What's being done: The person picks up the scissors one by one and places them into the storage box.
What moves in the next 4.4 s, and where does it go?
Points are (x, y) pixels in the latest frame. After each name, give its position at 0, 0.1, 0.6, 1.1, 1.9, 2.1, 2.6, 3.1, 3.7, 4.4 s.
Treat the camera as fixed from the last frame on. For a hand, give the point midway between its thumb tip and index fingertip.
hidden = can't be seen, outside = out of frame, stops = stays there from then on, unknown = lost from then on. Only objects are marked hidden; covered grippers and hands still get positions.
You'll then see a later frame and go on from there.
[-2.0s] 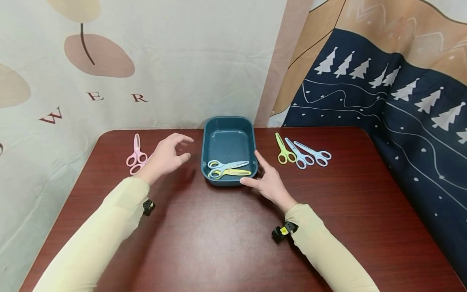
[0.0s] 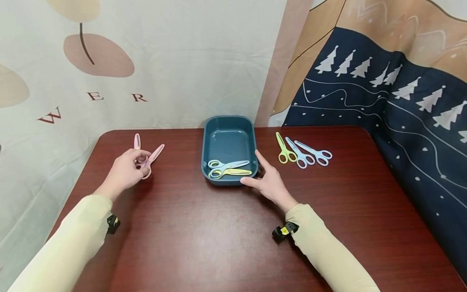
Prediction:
pink scissors: (150, 160) (150, 160) (149, 161) (149, 160) (149, 162) (151, 163) (154, 163) (156, 162) (158, 157) (163, 153)
left hand: (142, 162) (141, 163) (140, 167) (140, 169) (141, 171) (143, 171) (146, 172) (145, 166) (146, 156) (152, 153)

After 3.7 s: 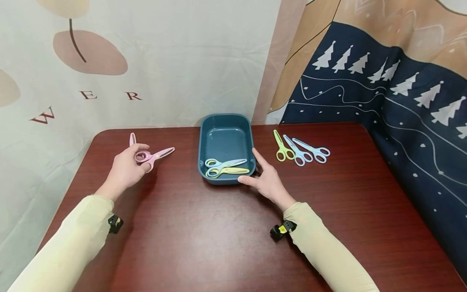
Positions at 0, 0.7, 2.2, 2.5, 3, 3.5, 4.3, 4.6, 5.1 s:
pink scissors: (154, 157) (159, 153) (175, 140) (180, 138) (186, 136) (194, 135) (207, 137) (212, 139) (218, 145)
left hand: (141, 156) (147, 152) (163, 139) (167, 138) (174, 135) (181, 134) (196, 135) (201, 137) (208, 143)

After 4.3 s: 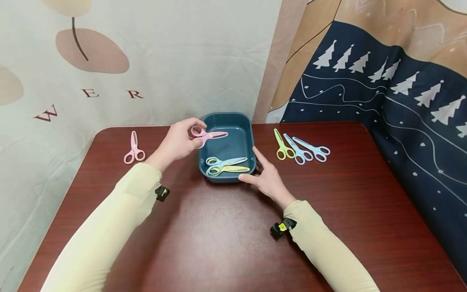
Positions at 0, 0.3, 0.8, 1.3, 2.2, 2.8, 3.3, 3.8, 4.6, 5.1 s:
pink scissors: (208, 135) (212, 138) (219, 144) (224, 148) (229, 153) (227, 156) (227, 157) (228, 160) (227, 155) (225, 153)
left hand: (197, 134) (202, 136) (209, 141) (215, 145) (220, 149) (217, 151) (217, 154) (217, 157) (217, 150) (211, 143)

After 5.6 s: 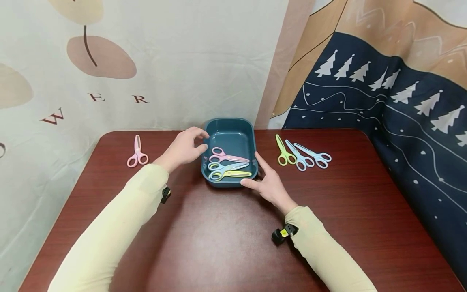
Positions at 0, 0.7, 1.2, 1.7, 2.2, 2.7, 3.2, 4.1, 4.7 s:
pink scissors: (138, 152) (138, 152) (138, 152) (138, 152) (138, 152) (138, 152) (139, 151) (141, 148) (146, 147)
left hand: (200, 141) (180, 143) (167, 144) (154, 145) (142, 147) (132, 150) (131, 155) (136, 158) (141, 159)

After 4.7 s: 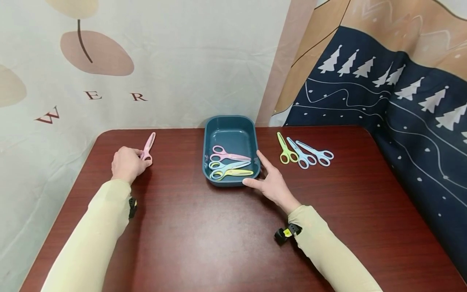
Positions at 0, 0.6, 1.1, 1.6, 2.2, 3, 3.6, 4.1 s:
pink scissors: (147, 149) (153, 151) (164, 154) (172, 153) (172, 156) (174, 152) (173, 148) (176, 144)
left hand: (140, 158) (149, 158) (159, 159) (164, 160) (166, 159) (162, 150) (163, 143) (164, 138)

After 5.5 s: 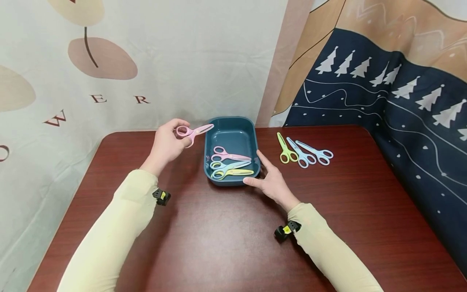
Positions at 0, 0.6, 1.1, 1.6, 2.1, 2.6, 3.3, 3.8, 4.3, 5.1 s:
pink scissors: (194, 132) (203, 131) (209, 130) (214, 131) (217, 134) (221, 137) (224, 142) (226, 143) (228, 147) (231, 150)
left hand: (182, 132) (191, 130) (197, 129) (202, 130) (207, 132) (211, 135) (215, 139) (218, 141) (218, 145) (219, 147)

